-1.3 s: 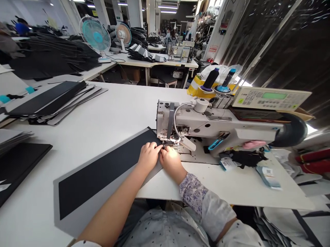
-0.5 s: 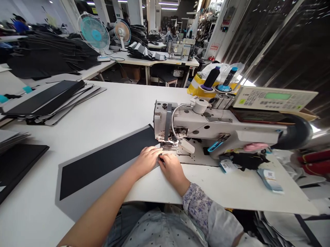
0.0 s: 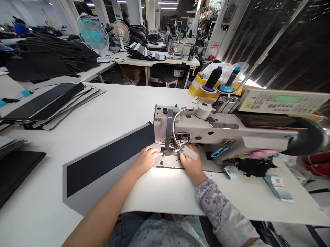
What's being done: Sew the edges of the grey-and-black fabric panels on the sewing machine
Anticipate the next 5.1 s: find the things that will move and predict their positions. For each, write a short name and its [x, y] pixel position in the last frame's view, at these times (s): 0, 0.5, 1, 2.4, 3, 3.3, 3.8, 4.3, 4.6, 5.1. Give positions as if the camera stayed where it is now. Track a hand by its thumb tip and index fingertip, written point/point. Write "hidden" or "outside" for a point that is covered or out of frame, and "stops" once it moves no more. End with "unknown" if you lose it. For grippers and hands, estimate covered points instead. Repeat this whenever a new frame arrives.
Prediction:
grey panel with black band: [112, 165] [113, 159] [107, 173] [132, 177] [130, 179] [132, 175] [134, 166] [138, 163] stops
left hand: [152, 156]/[162, 155] [153, 149]/[160, 151] [153, 156]/[158, 151] [154, 153]/[158, 148] [160, 159]/[163, 153] [158, 156]/[161, 152] [159, 154]/[159, 150] [171, 176]/[174, 172] stops
right hand: [181, 151]/[180, 150] [189, 145]/[188, 143] [189, 153]/[186, 153] [167, 158]/[166, 157] [169, 152]/[168, 149] [171, 153]/[168, 150] [174, 158]/[171, 154] [237, 172]/[234, 170] [236, 173]/[233, 173] [233, 172]/[232, 174]

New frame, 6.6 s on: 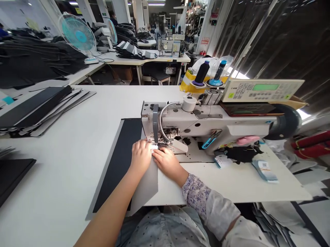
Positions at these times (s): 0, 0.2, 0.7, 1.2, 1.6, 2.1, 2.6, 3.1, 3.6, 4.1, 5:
grey panel with black band: [126, 165] [126, 165] [126, 162] [128, 152] [129, 153] [128, 154] [127, 150] [128, 150] [129, 144] [131, 136] [133, 134]
small black fabric tab: hidden hidden hidden [184, 144] [159, 158] [158, 158] [158, 151] [159, 147] hidden hidden hidden
left hand: [151, 149]/[151, 145] [152, 151]/[153, 149] [151, 149]/[153, 148] [147, 143]/[149, 145] [160, 161]/[158, 158] [157, 161]/[157, 160] [150, 153]/[150, 154] [151, 153]/[156, 149] [150, 150]/[152, 150] [148, 153]/[149, 150] [148, 148]/[150, 146]
right hand: [155, 159]/[151, 154] [156, 158]/[151, 153] [178, 144]/[175, 143] [183, 143]/[181, 141] [159, 154]/[159, 149] [158, 156]/[159, 147] [159, 154]/[155, 149] [160, 148]/[159, 145] [155, 165]/[155, 165] [157, 157]/[155, 153] [157, 153]/[156, 149]

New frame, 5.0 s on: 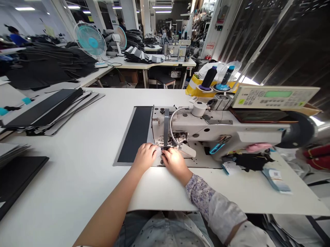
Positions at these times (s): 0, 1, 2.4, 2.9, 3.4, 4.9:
grey panel with black band: [140, 136] [119, 181] [126, 157] [129, 138] [126, 139] [100, 182]
small black fabric tab: hidden [133, 134] [137, 127] [139, 118] [137, 118] [109, 142]
small black fabric tab: hidden [145, 140] [148, 134] [149, 125] [148, 123] [128, 138]
white and blue label: hidden [137, 142] [140, 134] [141, 125] [141, 123] [120, 145]
left hand: [155, 151]/[157, 149] [158, 159]/[165, 155] [158, 165]/[164, 162] [155, 150]/[158, 149] [156, 147]/[157, 148] [158, 155]/[162, 153]
right hand: [163, 156]/[162, 152] [163, 165]/[166, 170] [164, 168]/[164, 168] [163, 157]/[163, 153] [164, 156]/[163, 152] [165, 154]/[164, 157]

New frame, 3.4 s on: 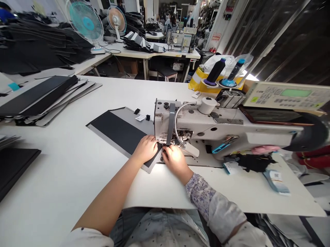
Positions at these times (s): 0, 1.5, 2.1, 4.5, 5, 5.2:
grey panel with black band: [125, 136] [95, 183] [101, 176] [163, 186] [114, 206] [110, 202]
small black fabric tab: [137, 111] [106, 136] [108, 133] hidden [66, 227] [68, 213]
small black fabric tab: [148, 117] [126, 133] [127, 130] hidden [94, 183] [93, 175]
white and blue label: [140, 117] [118, 139] [119, 136] hidden [89, 199] [89, 189]
left hand: [155, 143]/[157, 144] [158, 151]/[162, 149] [156, 152]/[164, 150] [217, 213]/[211, 202] [109, 213]/[126, 187] [118, 216]/[116, 190]
right hand: [164, 152]/[163, 148] [165, 151]/[164, 153] [164, 173]/[167, 153] outside unknown

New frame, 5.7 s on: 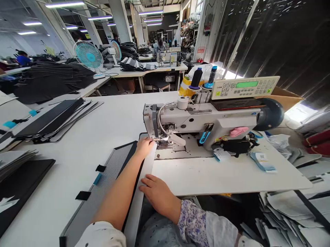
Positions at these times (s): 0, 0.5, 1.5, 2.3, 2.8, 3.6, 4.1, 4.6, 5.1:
grey panel with black band: [114, 192] [115, 195] [120, 199] [125, 189] [129, 174] [133, 152] [135, 142] [137, 132] [138, 129]
small black fabric tab: [83, 196] [85, 198] [91, 210] [101, 195] [109, 175] [120, 145] [124, 134] [127, 126] [126, 124]
small black fabric tab: [101, 168] [102, 170] [107, 178] [113, 167] [117, 153] [127, 132] [130, 123] [132, 115] [131, 114]
white and blue label: [97, 178] [99, 180] [105, 190] [112, 177] [117, 161] [126, 136] [130, 127] hidden hidden
left hand: [152, 142]/[153, 142] [152, 144]/[154, 144] [153, 147]/[156, 145] [157, 153]/[157, 148] [155, 157]/[157, 149] [155, 155]/[158, 149] [153, 163]/[156, 158] [153, 151]/[156, 149] [150, 148]/[155, 144]
right hand: [144, 192]/[139, 190] [148, 200]/[143, 195] [154, 198]/[153, 197] [159, 179]/[159, 182] [160, 173]/[157, 176] [159, 185]/[157, 185] [159, 167]/[156, 167] [159, 155]/[156, 153] [163, 157]/[158, 156]

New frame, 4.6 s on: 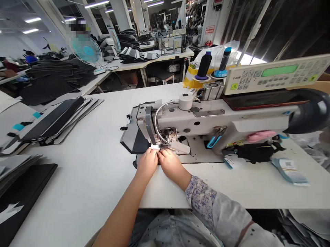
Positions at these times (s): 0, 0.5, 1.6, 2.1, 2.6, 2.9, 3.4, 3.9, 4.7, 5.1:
grey panel with black band: [138, 132] [140, 128] [103, 155] [51, 123] stops
plain grey fabric panel: hidden hidden outside outside outside [104, 185] [133, 152] [133, 149] [135, 133] [135, 130]
left hand: [154, 156]/[158, 152] [151, 151]/[156, 146] [5, 212]/[21, 201] outside [22, 192]/[25, 191] [135, 154]/[136, 148] [147, 191]/[149, 187] [149, 180]/[150, 182] [154, 157]/[159, 156] [153, 152]/[157, 153]
right hand: [161, 159]/[157, 157] [165, 163]/[160, 161] [156, 201]/[153, 187] unknown

